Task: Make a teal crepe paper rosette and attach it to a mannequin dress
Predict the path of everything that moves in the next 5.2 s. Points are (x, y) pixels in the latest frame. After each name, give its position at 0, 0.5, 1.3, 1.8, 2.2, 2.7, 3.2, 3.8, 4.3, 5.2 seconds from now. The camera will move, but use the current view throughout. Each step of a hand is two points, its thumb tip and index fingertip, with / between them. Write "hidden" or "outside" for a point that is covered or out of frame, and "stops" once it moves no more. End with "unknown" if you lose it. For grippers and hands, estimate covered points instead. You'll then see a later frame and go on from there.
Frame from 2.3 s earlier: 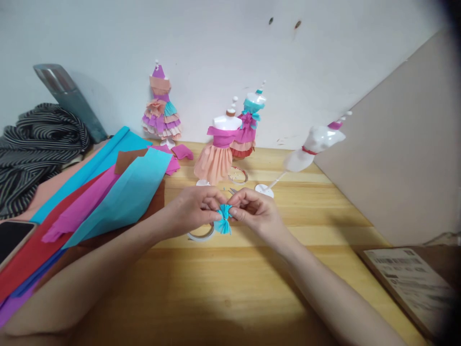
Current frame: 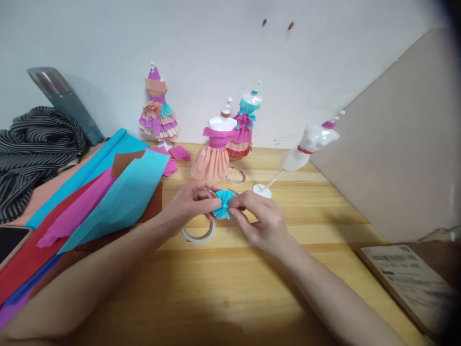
left hand: (225, 203)/(223, 197) (231, 212)/(222, 211) (232, 210)/(224, 215) (223, 214)/(229, 195) (220, 211)/(228, 200) (228, 214)/(226, 191) (219, 204)/(229, 199) (212, 194)/(224, 193) (224, 218)/(226, 198) (224, 212)/(221, 197)
right hand: (233, 208)/(230, 215) (230, 210)/(226, 211) (234, 213)/(231, 221) (236, 206)/(237, 216) (237, 206)/(237, 216) (234, 207)/(233, 216) (249, 197)/(238, 191) (232, 204)/(231, 204) (236, 202)/(230, 205) (225, 205)/(228, 198)

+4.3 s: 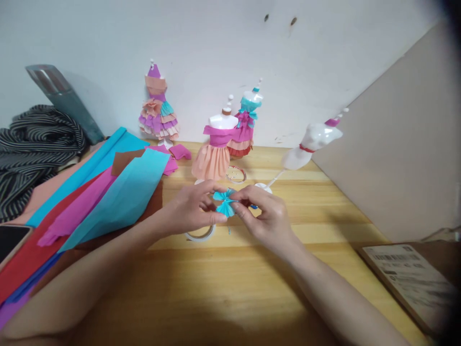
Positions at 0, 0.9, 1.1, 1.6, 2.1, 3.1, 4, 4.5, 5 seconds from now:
teal crepe paper rosette: (225, 202) (222, 204) (223, 202) (219, 206) (221, 213) (219, 202) (223, 198) (225, 197) (221, 202)
left hand: (224, 217)/(227, 197) (224, 211)/(222, 196) (225, 207)/(220, 189) (226, 203)/(217, 201) (225, 212)/(219, 211) (222, 200)/(215, 202) (224, 204)/(214, 195) (218, 193)/(213, 189) (220, 200)/(210, 193)
right hand: (236, 201)/(230, 204) (226, 204)/(229, 197) (227, 202)/(228, 193) (224, 207)/(224, 195) (223, 203)/(230, 210) (223, 202)/(227, 194) (230, 202)/(231, 206) (232, 200)/(233, 206) (228, 204)/(231, 209)

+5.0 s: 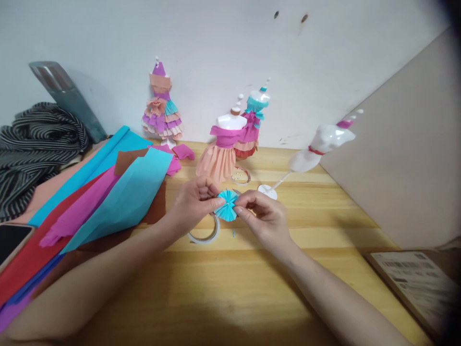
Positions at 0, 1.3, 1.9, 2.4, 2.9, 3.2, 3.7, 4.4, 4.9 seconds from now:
left hand: (227, 203)/(216, 195) (234, 207)/(227, 209) (234, 213)/(225, 211) (232, 208)/(224, 209) (230, 219)/(228, 208) (228, 224)/(232, 202) (234, 213)/(225, 211) (233, 203)/(225, 208) (225, 202)/(218, 207)
right hand: (235, 207)/(238, 212) (234, 207)/(232, 213) (233, 208)/(233, 214) (229, 211)/(232, 209) (227, 212)/(232, 208) (227, 210)/(234, 207) (228, 211)/(230, 212) (229, 208)/(229, 213) (230, 206)/(231, 203)

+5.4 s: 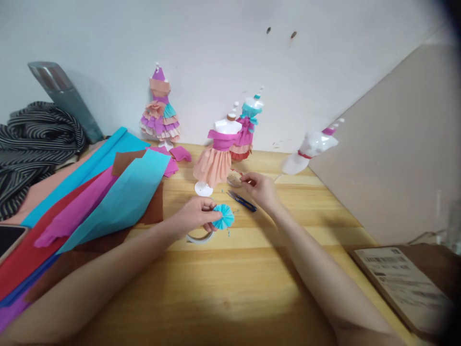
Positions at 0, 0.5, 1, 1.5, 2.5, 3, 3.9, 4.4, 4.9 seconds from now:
left hand: (222, 217)/(217, 219) (224, 217)/(222, 215) (227, 209)/(221, 210) (225, 207)/(218, 208) (225, 207)/(217, 212) (224, 208)/(218, 211) (226, 217)/(220, 211) (227, 214)/(218, 216) (225, 209)/(218, 215)
right hand: (241, 181)/(240, 182) (233, 179)/(232, 180) (220, 209)/(228, 214) (220, 205)/(226, 210) (220, 208)/(223, 211) (218, 211)/(224, 211) (223, 210)/(228, 209) (224, 211)/(227, 211) (220, 216)/(225, 213)

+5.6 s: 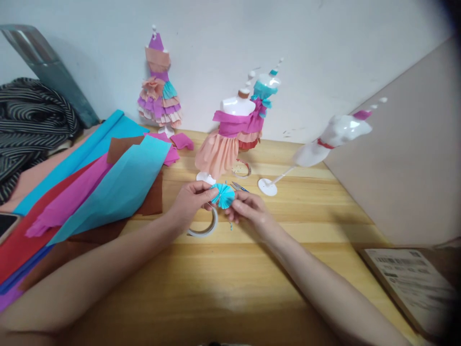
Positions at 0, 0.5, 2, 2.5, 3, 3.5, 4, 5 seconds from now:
teal crepe paper rosette: (223, 196) (230, 196) (228, 201) (232, 205) (235, 205) (230, 201) (228, 199) (224, 199)
left hand: (223, 193)/(218, 197) (223, 196)/(219, 198) (226, 205)/(220, 214) (225, 211)/(218, 223) (228, 209)/(224, 223) (226, 203)/(222, 215) (225, 201)/(222, 211) (227, 203)/(221, 206)
right hand: (231, 201)/(227, 206) (225, 205)/(229, 208) (233, 204)/(234, 179) (232, 211)/(227, 179) (236, 210)/(232, 191) (237, 209)/(234, 189) (234, 201)/(233, 193) (238, 191)/(237, 189)

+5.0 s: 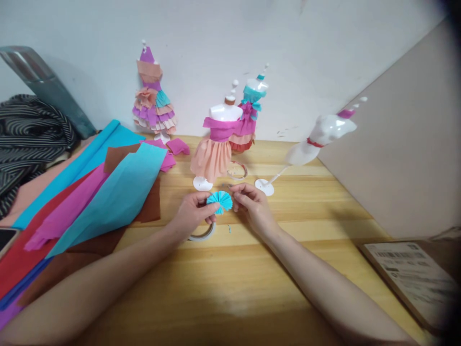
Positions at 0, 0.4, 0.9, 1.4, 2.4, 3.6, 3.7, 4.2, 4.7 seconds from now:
teal crepe paper rosette: (220, 202) (220, 204) (218, 201) (218, 202) (220, 204) (222, 212) stops
left hand: (223, 206)/(218, 209) (221, 206)/(217, 211) (223, 204)/(219, 205) (222, 205)/(218, 207) (222, 207)/(219, 210) (223, 216)/(218, 216) stops
right hand: (234, 193)/(233, 192) (240, 187)/(239, 187) (238, 195)/(237, 206) (228, 202)/(230, 209) (221, 206)/(227, 213) (223, 208)/(219, 197) (221, 211)/(217, 201) (223, 204)/(227, 207) (222, 205)/(223, 207)

